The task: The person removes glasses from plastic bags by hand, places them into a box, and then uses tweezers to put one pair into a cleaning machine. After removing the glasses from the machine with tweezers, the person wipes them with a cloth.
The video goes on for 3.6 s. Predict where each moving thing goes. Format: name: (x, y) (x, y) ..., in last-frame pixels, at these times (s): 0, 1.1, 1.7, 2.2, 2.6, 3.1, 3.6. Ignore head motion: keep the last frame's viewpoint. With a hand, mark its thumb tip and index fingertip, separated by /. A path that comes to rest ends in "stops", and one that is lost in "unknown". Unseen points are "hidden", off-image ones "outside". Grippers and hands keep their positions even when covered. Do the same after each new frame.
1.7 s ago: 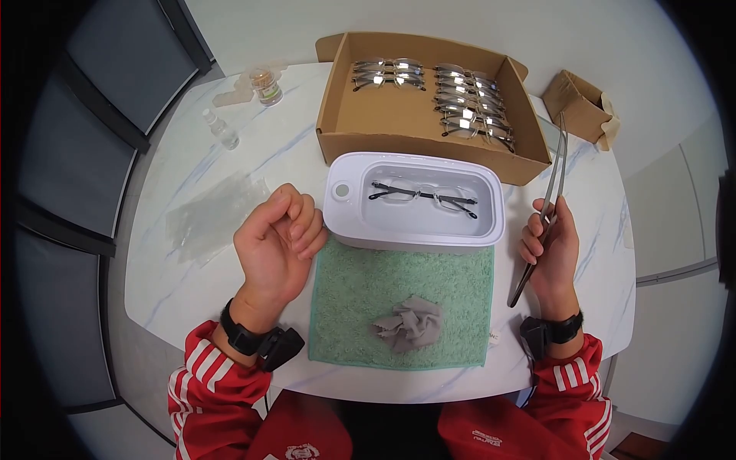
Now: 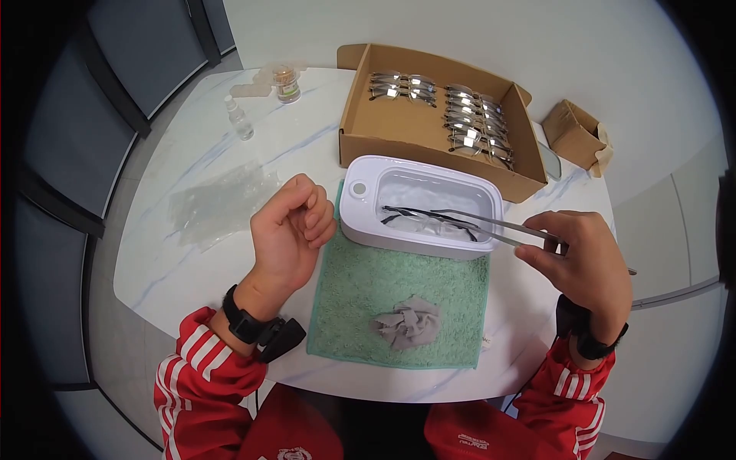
glasses with black arms: (430, 220) (437, 210) (434, 207) stops
right hand: (526, 254)/(535, 232) (533, 254)/(538, 228) (538, 256)/(545, 224) (536, 250)/(542, 219) stops

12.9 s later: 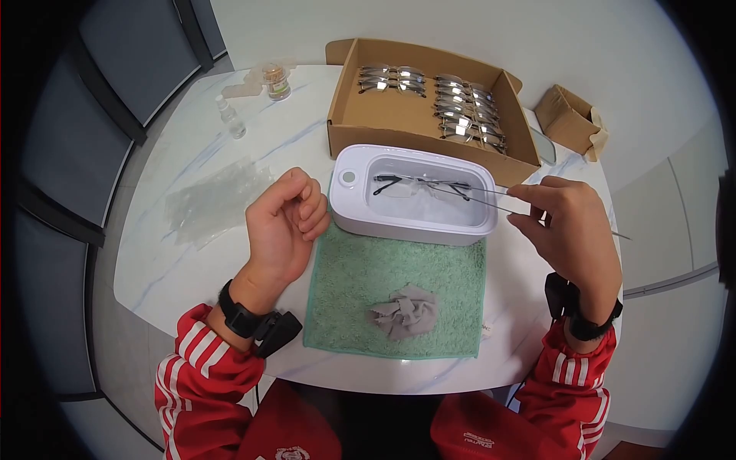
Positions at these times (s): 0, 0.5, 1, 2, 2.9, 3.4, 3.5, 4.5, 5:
long metal tweezers: (523, 206) (535, 206) (551, 200) (566, 208) (548, 197) (544, 202) (544, 202) (534, 212) (532, 203)
glasses with black arms: (421, 185) (421, 187) (431, 167) (426, 199) (426, 199) (426, 199) (426, 199) (424, 198) (422, 184)
right hand: (523, 220)/(517, 192) (534, 221)/(531, 197) (554, 217)/(552, 187) (570, 229)/(571, 193) (556, 220)/(556, 186) (556, 226)/(556, 192) (556, 225)/(554, 192) (543, 233)/(540, 200) (533, 222)/(531, 192)

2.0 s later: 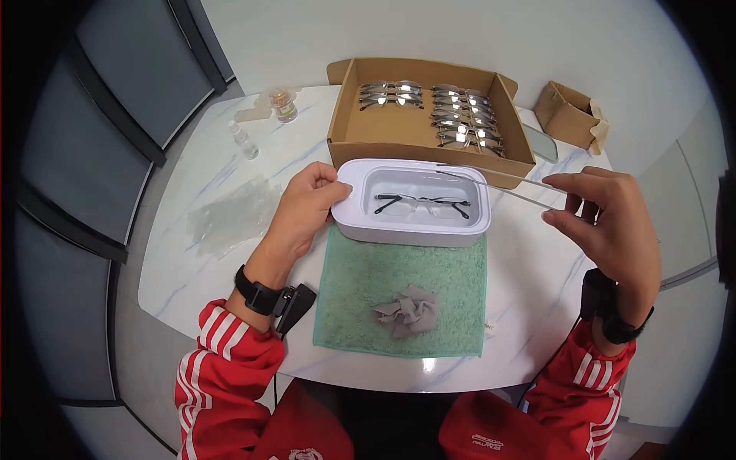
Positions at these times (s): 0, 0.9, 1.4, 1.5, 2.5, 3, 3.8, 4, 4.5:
long metal tweezers: (550, 198) (533, 190) (529, 196) (529, 195) (520, 206) (518, 197) (524, 202) stops
left hand: (348, 185)/(342, 182) (333, 184)/(320, 194) (314, 182)/(299, 200) stops
right hand: (556, 219)/(554, 182) (543, 211)/(540, 178) (544, 217)/(540, 184) (543, 217)/(539, 184) (530, 225)/(525, 194) (520, 216)/(517, 187) (533, 223)/(529, 187) unknown

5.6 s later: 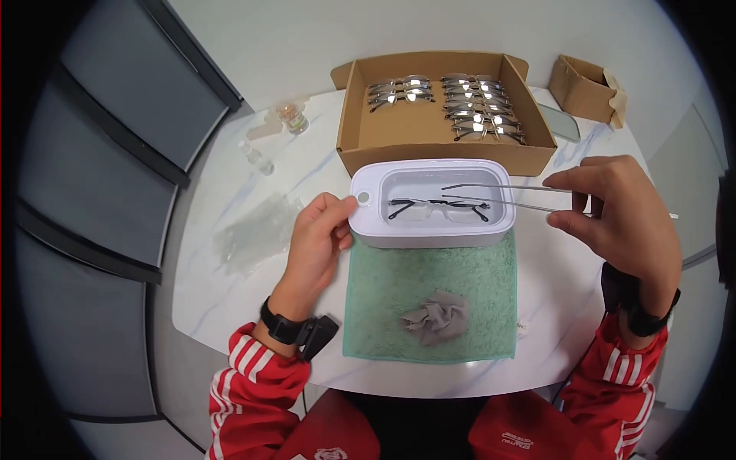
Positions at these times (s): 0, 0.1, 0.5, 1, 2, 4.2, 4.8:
long metal tweezers: (552, 200) (557, 202) (574, 206) (592, 226) (528, 210) (551, 179) (544, 178)
glasses with black arms: (438, 208) (438, 208) (438, 208) (438, 208) (439, 207) (455, 165) (451, 171)
left hand: (348, 199)/(338, 218) (356, 198)/(342, 216) (367, 193)/(375, 200) (367, 198)/(377, 203) (298, 196)/(299, 214) (300, 202)/(305, 219) (301, 202)/(304, 220)
right hand: (563, 218)/(560, 187) (566, 220)/(563, 189) (574, 219)/(575, 188) (570, 230)/(559, 200) (545, 230)/(539, 199) (582, 197)/(569, 163) (575, 196)/(562, 164)

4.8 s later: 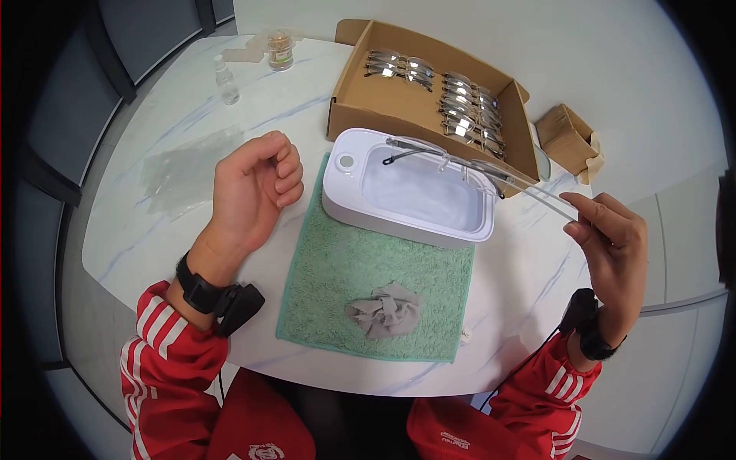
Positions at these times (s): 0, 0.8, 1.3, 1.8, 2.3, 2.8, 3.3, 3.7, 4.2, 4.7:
long metal tweezers: (554, 202) (500, 270) (564, 288) (552, 239) (523, 210) (523, 210) (523, 210) (523, 210) hidden hidden
glasses with black arms: (450, 162) (389, 258) (396, 258) stops
left hand: (277, 136)/(273, 160) (280, 135)/(273, 162) (290, 135)/(280, 159) (290, 137)/(281, 161) (294, 137)/(283, 159) (291, 132)/(283, 156) (277, 127)/(276, 148) (284, 130)/(278, 151) (278, 129)/(273, 149) (287, 145)/(292, 164)
right hand: (572, 226)/(572, 196) (514, 287)/(510, 259) (562, 313)/(569, 282) (547, 239)/(551, 239) (534, 216)/(542, 217) (558, 198)/(552, 231) (548, 201)/(546, 231) (556, 210)/(552, 237) (550, 210)/(542, 237) (568, 216)/(558, 241)

